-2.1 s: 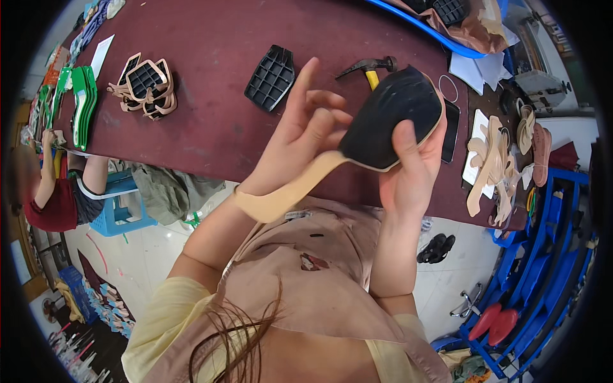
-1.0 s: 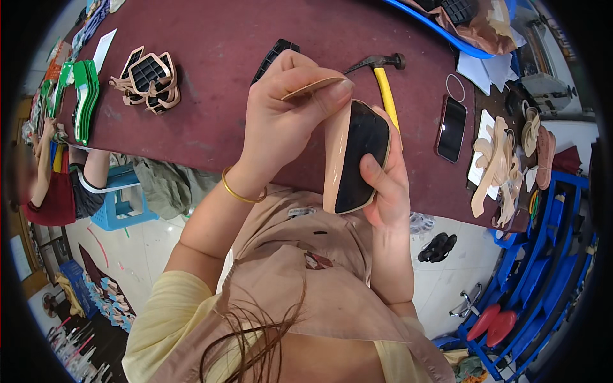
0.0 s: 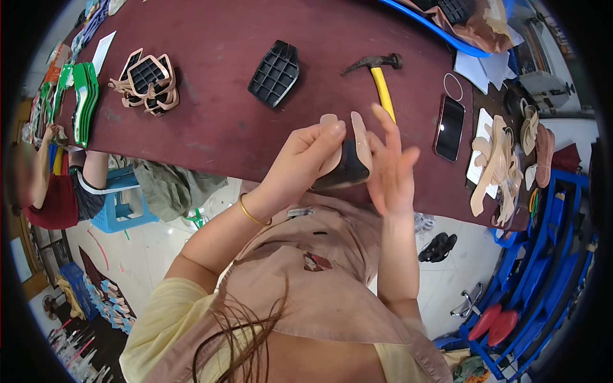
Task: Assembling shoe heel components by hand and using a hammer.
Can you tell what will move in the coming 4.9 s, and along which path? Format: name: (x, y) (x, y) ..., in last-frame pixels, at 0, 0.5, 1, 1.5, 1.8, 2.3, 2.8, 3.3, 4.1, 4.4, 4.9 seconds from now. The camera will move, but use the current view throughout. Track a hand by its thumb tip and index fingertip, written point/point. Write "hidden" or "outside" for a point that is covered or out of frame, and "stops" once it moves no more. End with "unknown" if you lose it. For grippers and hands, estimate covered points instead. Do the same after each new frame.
black plastic shoe platform block: (345, 163) (339, 167) (372, 159) (374, 143) (379, 141) (325, 151) (315, 147) (305, 134) (281, 140) (346, 114) (351, 114)
beige leather strip: (331, 158) (334, 141) (364, 120) (361, 109) (366, 111) (301, 166) (300, 115) (278, 117) (262, 156) (324, 90) (325, 101)
left hand: (335, 125)/(344, 148) (330, 103)/(344, 123) (343, 134)/(361, 114) (303, 98)/(343, 105) (362, 178)/(350, 111) (299, 103)/(350, 132) (278, 84)/(342, 107) (250, 74)/(331, 89) (269, 92)/(295, 113) (313, 117)/(329, 127) (333, 149)/(334, 170)
right hand: (367, 163)/(365, 112) (370, 116)/(367, 110) (419, 123)/(398, 114) (393, 166)/(390, 133) (430, 139)/(415, 119) (332, 193)/(331, 183) (324, 169)/(315, 187) (328, 187)/(318, 195) (302, 174)/(309, 156) (351, 141)/(355, 143) (358, 135)/(362, 136)

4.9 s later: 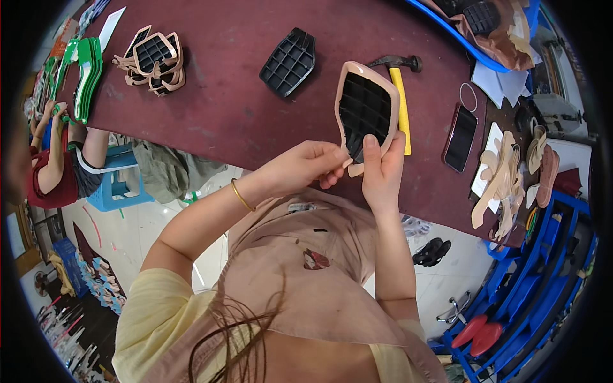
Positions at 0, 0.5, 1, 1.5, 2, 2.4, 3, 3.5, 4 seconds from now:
black plastic shoe platform block: (366, 113) (335, 137) (331, 151) (330, 159) (341, 155) (342, 143) (345, 144) (345, 143) (344, 138)
beige leather strip: (341, 96) (313, 96) (319, 113) (335, 119) (346, 117) (331, 114) (333, 113) (334, 112) (345, 121)
yellow-handled hammer: (400, 91) (400, 91) (400, 91) (400, 91) (400, 91) (405, 86) (400, 140) (395, 182) (403, 104)
left hand: (344, 147)/(342, 168) (311, 103)/(326, 89) (324, 119)/(332, 111) (336, 128)/(343, 122) (339, 121)/(342, 119) (325, 184)/(342, 162) (336, 180)/(338, 171) (335, 181)/(338, 171) (344, 155)/(338, 153)
right hand: (372, 136)/(375, 136) (360, 143)/(334, 147) (352, 133)/(353, 122) (354, 126)/(354, 132) (372, 112)/(377, 105) (405, 106)/(414, 84) (401, 167)/(403, 140) (393, 203)/(393, 183) (399, 130)/(402, 110)

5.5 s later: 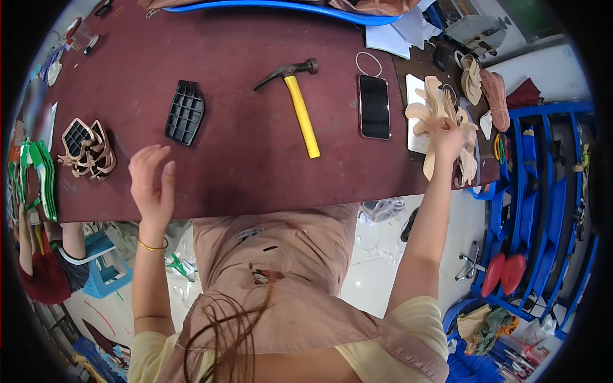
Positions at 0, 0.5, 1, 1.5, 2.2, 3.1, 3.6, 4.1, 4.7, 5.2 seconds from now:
black plastic shoe platform block: (185, 113) (185, 113) (185, 113) (185, 113) (185, 113) (185, 113) (185, 113) (268, 149) (257, 156) (255, 157)
beige leather strip: hidden hidden (437, 129) (331, 178) (300, 172) (244, 162) (331, 152) (183, 243) (257, 208) (255, 199)
beige leather strip: hidden hidden hidden (319, 202) (286, 222) (131, 177) stops
left hand: (166, 163)/(165, 150) (265, 182)/(266, 173) (429, 138)/(424, 138) (344, 173)/(353, 171) (283, 178)/(297, 155) (263, 171)/(282, 154) (238, 132)/(233, 126) (236, 141)/(263, 138) (247, 151)/(260, 138) (244, 155)/(254, 145)
right hand: (435, 120)/(441, 124) (436, 129)/(443, 130) (435, 134)/(439, 132) (432, 147)/(432, 143) (301, 179)/(300, 173) (257, 133)/(251, 135) (370, 143)/(349, 123) (202, 244)/(181, 234) (274, 201)/(288, 193) (279, 187)/(294, 181)

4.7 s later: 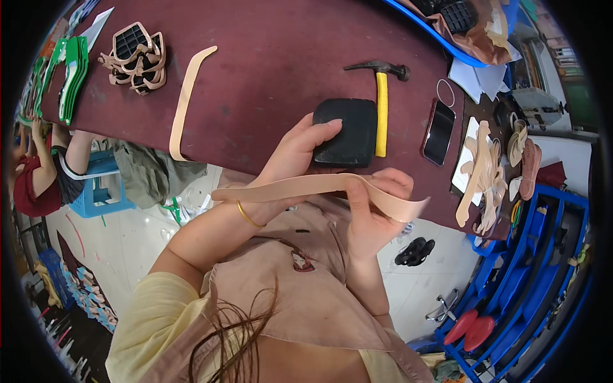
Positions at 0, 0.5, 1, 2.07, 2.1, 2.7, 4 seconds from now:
black plastic shoe platform block: (345, 132) (341, 132) (339, 145) (345, 186) (345, 186) (383, 144) (356, 164)
beige leather strip: (326, 183) (327, 173) (333, 183) (334, 240) (334, 242) (338, 180) (328, 158)
left hand: (337, 123)/(346, 116) (331, 126)/(338, 120) (327, 138)/(342, 129) (328, 194)/(349, 149) (328, 197)/(348, 150) (361, 176)/(377, 101) (347, 96)/(351, 97)
right hand: (346, 182)/(364, 179) (356, 170)/(374, 170) (359, 176)/(371, 168) (405, 165)/(403, 156) (406, 165)/(403, 155) (382, 157)/(422, 120) (364, 160)/(372, 118)

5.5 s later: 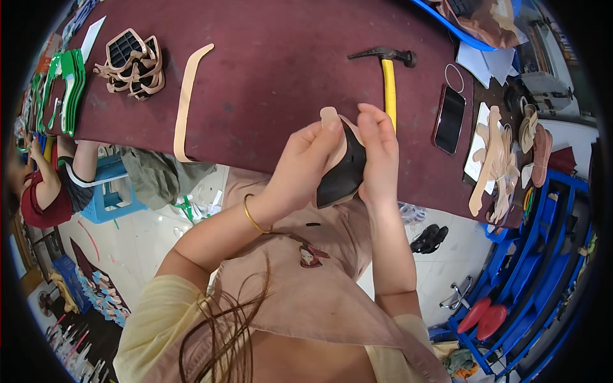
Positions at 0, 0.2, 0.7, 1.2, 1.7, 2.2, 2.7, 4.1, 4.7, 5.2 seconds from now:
black plastic shoe platform block: (343, 168) (343, 164) (374, 158) (378, 147) (317, 133) (323, 137) (328, 123) (350, 133) (339, 168) (390, 150)
beige leather strip: (335, 153) (338, 143) (388, 186) (341, 173) (296, 105) (321, 94) (308, 71) (362, 139) (328, 164) (357, 201)
left hand: (337, 119)/(346, 144) (340, 108)/(351, 129) (334, 134)/(361, 105) (309, 103)/(347, 103) (279, 82)/(338, 105) (303, 87)/(350, 97) (287, 69)/(350, 85) (328, 140)/(323, 169) (337, 154)/(338, 144) (333, 201)/(331, 198)
right hand: (368, 112)/(358, 105) (376, 112)/(370, 105) (418, 124)/(394, 112) (423, 160)/(421, 135) (329, 186)/(338, 177) (335, 159)/(317, 177) (349, 148)/(327, 138) (374, 174)/(411, 119) (357, 143)/(357, 161) (404, 110)/(388, 106)

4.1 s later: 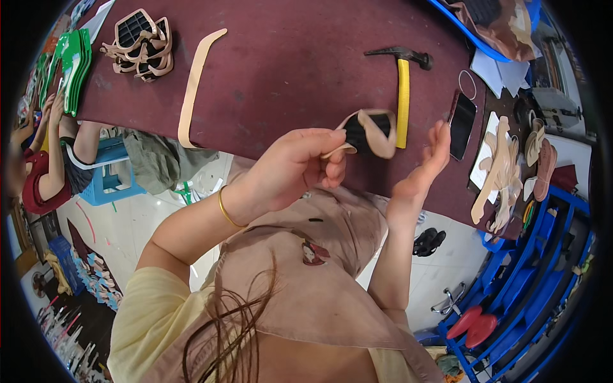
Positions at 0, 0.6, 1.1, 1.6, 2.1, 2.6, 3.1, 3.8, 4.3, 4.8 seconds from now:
black plastic shoe platform block: (366, 131) (351, 165) (402, 152) (359, 171) (348, 179) (342, 171) (349, 163) (352, 162) (346, 170) (340, 168)
beige leather strip: (377, 138) (341, 160) (367, 201) (343, 168) (332, 175) (328, 164) (333, 156) (327, 174) (338, 157) (334, 153)
left hand: (343, 136)/(335, 165) (350, 151)/(352, 141) (348, 200)/(346, 196) (358, 114)/(361, 109) (359, 128)/(357, 124) (350, 123)/(351, 122) (343, 116)/(339, 114) (332, 136)/(327, 126) (353, 126)/(343, 120) (342, 123)/(338, 124)
right hand: (387, 175)/(426, 123) (371, 141)/(369, 160) (419, 113)/(403, 108) (378, 116)/(373, 129) (368, 122)/(367, 143) (371, 122)/(367, 148) (383, 120)/(380, 148) (378, 111)/(378, 138) (369, 116)/(370, 141) (363, 121)/(365, 147)

